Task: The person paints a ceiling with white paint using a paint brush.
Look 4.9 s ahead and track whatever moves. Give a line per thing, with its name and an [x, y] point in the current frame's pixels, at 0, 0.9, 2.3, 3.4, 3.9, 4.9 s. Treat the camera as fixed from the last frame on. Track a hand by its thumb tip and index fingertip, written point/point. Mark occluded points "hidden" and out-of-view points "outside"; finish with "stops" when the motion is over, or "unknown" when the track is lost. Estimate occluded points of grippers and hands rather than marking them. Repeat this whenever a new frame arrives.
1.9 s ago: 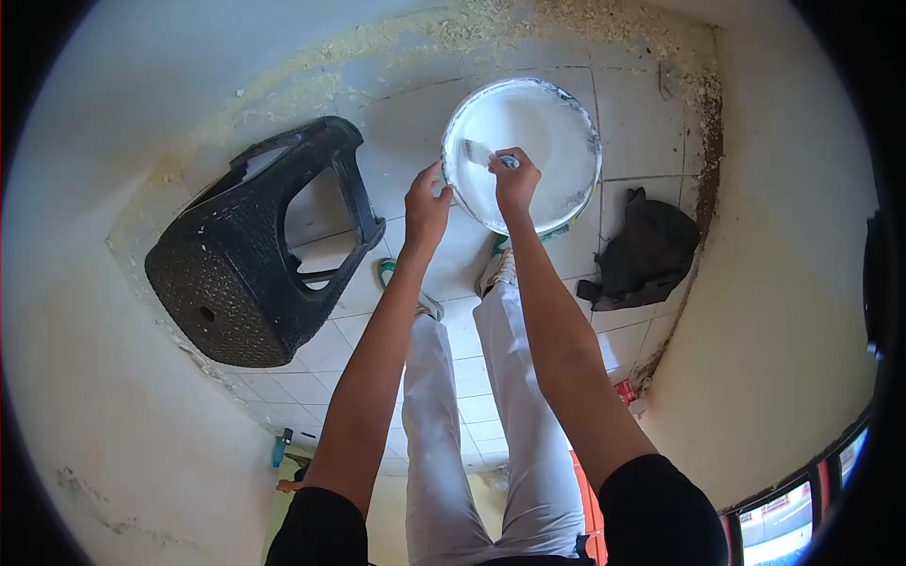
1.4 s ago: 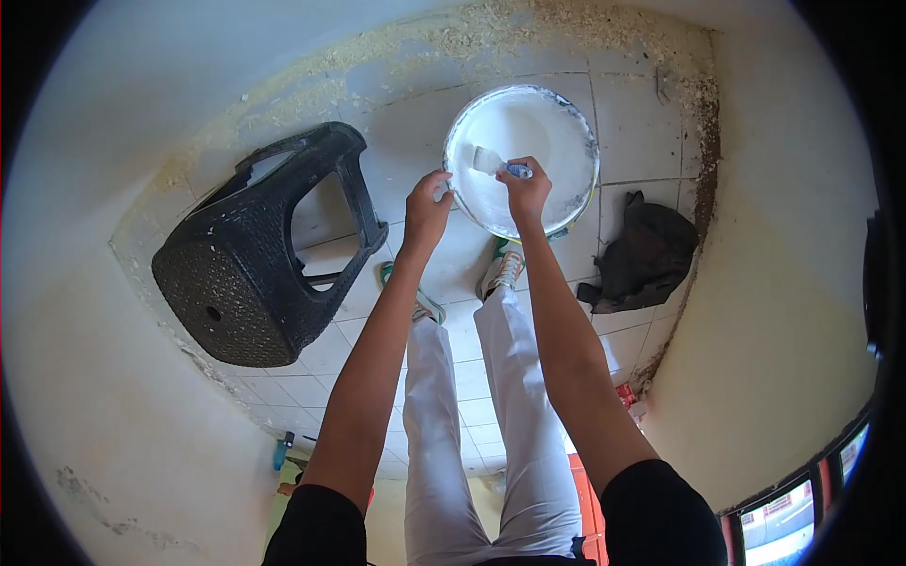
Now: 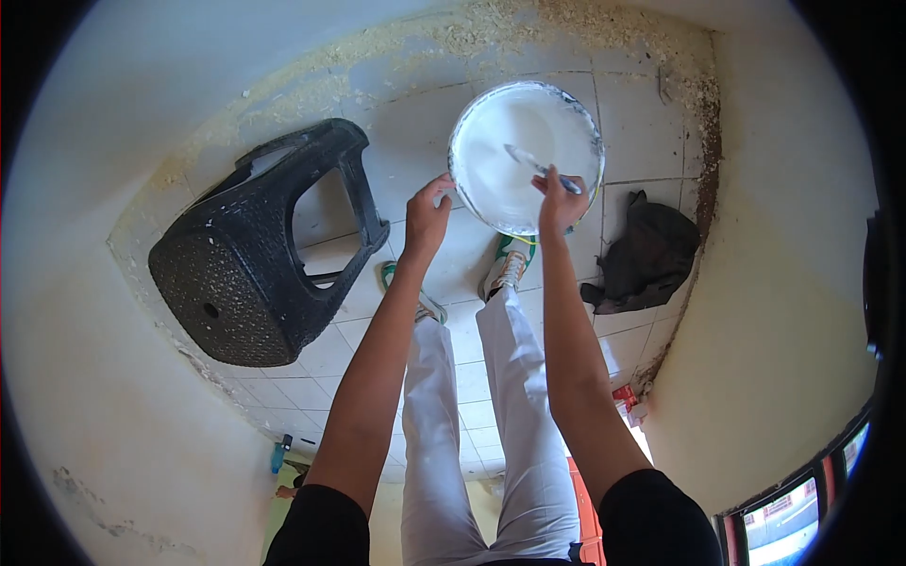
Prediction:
paint brush: [538, 167] [554, 166] [560, 150] [555, 162] [623, 210] hidden
right hand: [553, 166]/[554, 178] [563, 171]/[568, 174] [557, 173]/[564, 168] [553, 190]/[560, 185] [645, 240]/[651, 237] unknown

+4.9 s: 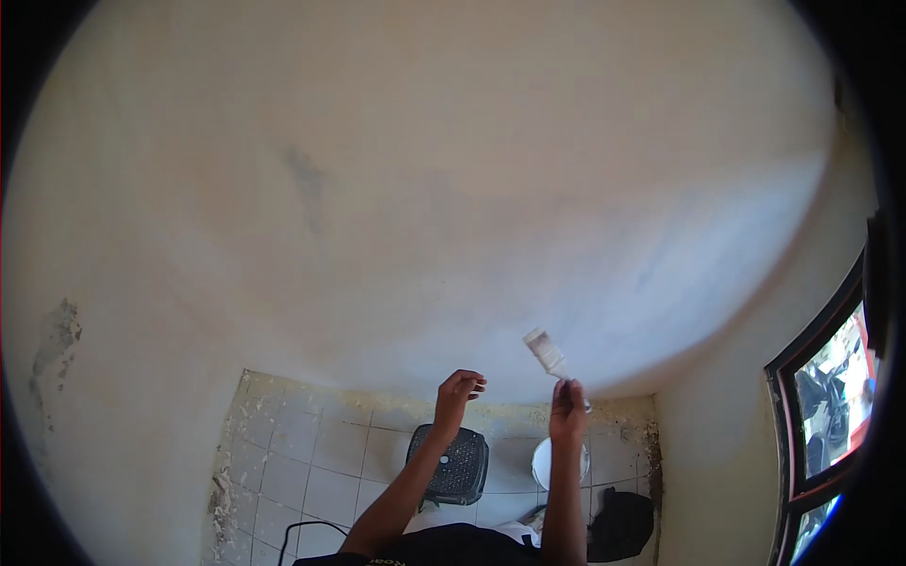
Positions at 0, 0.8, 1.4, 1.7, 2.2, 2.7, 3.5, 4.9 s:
paint brush: [552, 362] [487, 366] [470, 358] [411, 265] [388, 179] [385, 182] [363, 210] [260, 158]
left hand: [473, 381]/[480, 378] [412, 383]/[419, 387] [379, 379]/[386, 393] [317, 331]/[325, 345] [291, 292]/[299, 304] [312, 297]/[319, 308] [310, 295]/[319, 306] [270, 276]/[274, 285]
right hand: [576, 386]/[575, 383] [512, 392]/[510, 388] [493, 383]/[494, 376] [423, 292]/[428, 284] [395, 206]/[387, 195] [387, 213]/[380, 204] [369, 241]/[361, 235] [268, 190]/[262, 188]

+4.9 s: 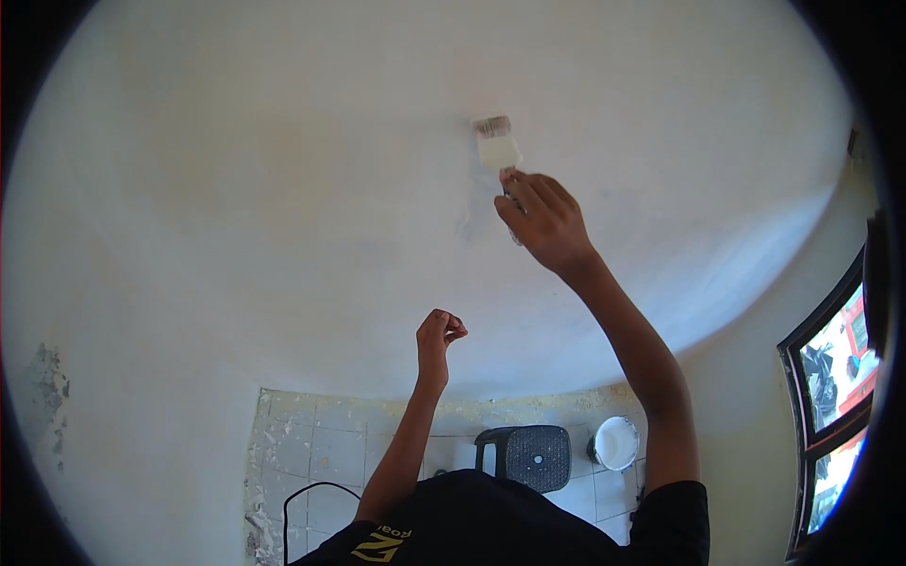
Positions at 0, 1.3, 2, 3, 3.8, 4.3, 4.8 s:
paint brush: [503, 160] [527, 237] [495, 213] [481, 273] [476, 279] [476, 224] [471, 241]
left hand: [444, 314]/[453, 326] [432, 320]/[441, 331] [419, 319]/[431, 332] [410, 323]/[420, 335] stops
right hand: [512, 207]/[517, 206] [541, 272]/[537, 266] [512, 249]/[504, 243] [496, 294]/[488, 290] [484, 313]/[478, 307] [482, 262]/[480, 260] [483, 268]/[477, 263]

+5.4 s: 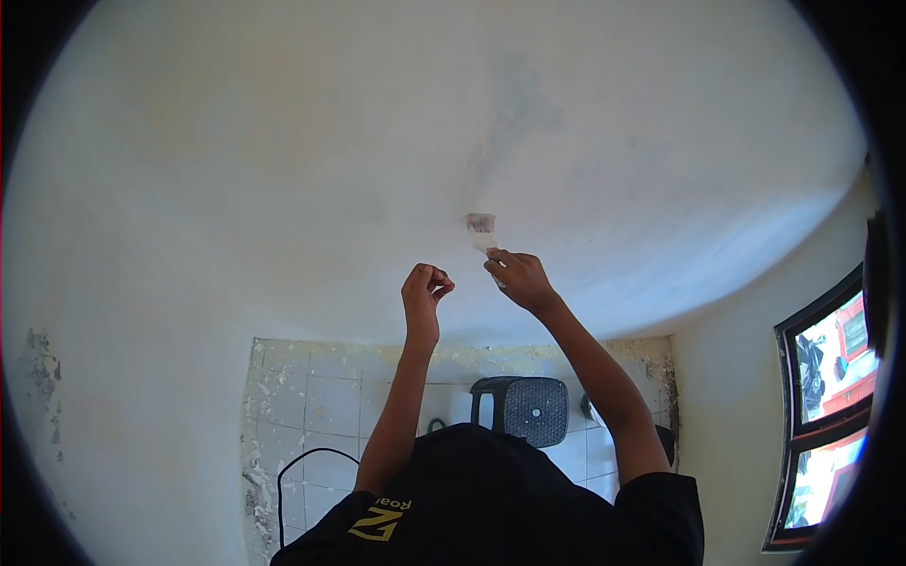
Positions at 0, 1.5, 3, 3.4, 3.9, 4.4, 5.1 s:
paint brush: [486, 242] [571, 129] [621, 65] [572, 147] [588, 25] [575, 180] [587, 83]
left hand: [427, 268]/[436, 280] [426, 268]/[435, 281] [452, 273]/[464, 274] [450, 263]/[458, 264] [429, 262]/[446, 268] [429, 265]/[448, 272] [440, 265]/[454, 273]
right hand: [498, 272]/[495, 267] [575, 172]/[576, 169] [624, 106]/[628, 101] [586, 184]/[586, 178] [606, 71]/[608, 67] [587, 214]/[584, 210] [603, 99]/[605, 88]

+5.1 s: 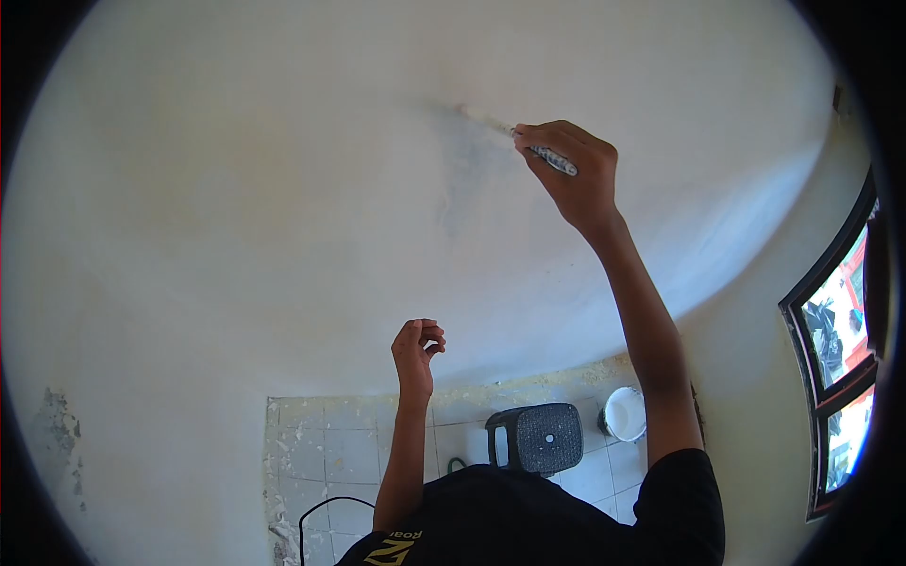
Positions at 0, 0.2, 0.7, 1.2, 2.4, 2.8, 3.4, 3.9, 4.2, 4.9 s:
paint brush: [510, 133] [518, 102] [507, 110] [491, 124] [503, 120] [512, 143] [535, 154] [539, 159] [546, 194] [558, 155]
left hand: [416, 321]/[432, 326] [410, 321]/[427, 325] [399, 320]/[415, 324] [391, 320]/[408, 324] [389, 318]/[405, 324] [388, 321]/[402, 325] [402, 317]/[417, 322] [423, 313]/[436, 320] [422, 317]/[433, 322] [433, 318]/[442, 322]
right hand: [529, 144]/[526, 134] [534, 126]/[534, 117] [526, 126]/[525, 115] [515, 125]/[511, 114] [524, 121]/[522, 112] [533, 156]/[533, 143] [556, 171]/[553, 162] [556, 180]/[556, 172] [564, 211]/[566, 201] [572, 175]/[574, 166]

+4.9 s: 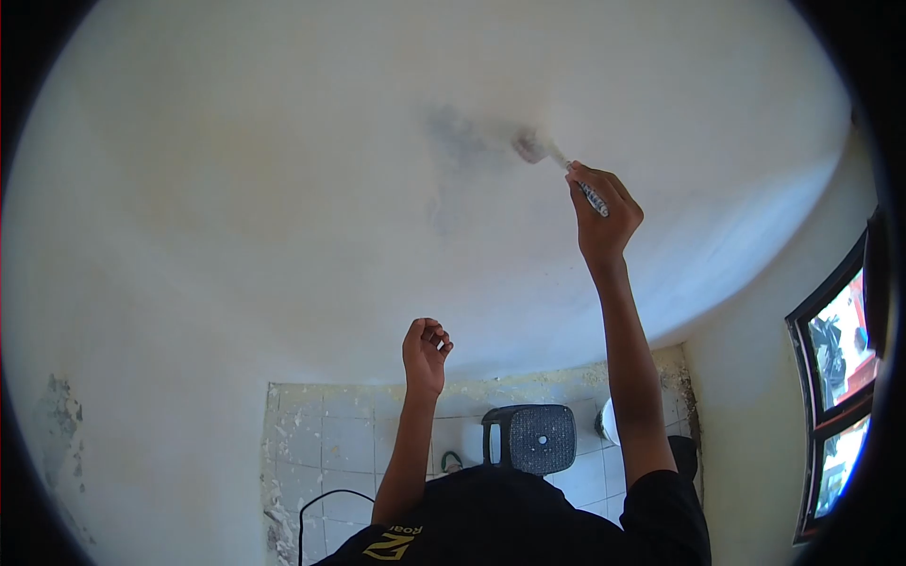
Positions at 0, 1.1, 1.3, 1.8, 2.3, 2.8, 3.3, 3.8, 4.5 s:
paint brush: [556, 160] [635, 188] [614, 239] [666, 155] [612, 231] [657, 166] [670, 264] [674, 325] [679, 378]
left hand: [422, 322]/[432, 327] [528, 365]/[537, 367] [529, 356]/[538, 359] [531, 336]/[540, 340] [547, 329]/[553, 334] [549, 329]/[559, 335] [587, 319]/[591, 324] [638, 350]/[637, 353] [644, 401]/[646, 401]
right hand: [571, 182]/[573, 172] [640, 225]/[644, 223] [622, 263]/[621, 259] [668, 187]/[674, 186] [620, 257]/[620, 251] [658, 197]/[664, 196] [678, 283]/[684, 272] [696, 339]/[692, 337] [696, 391]/[691, 390]

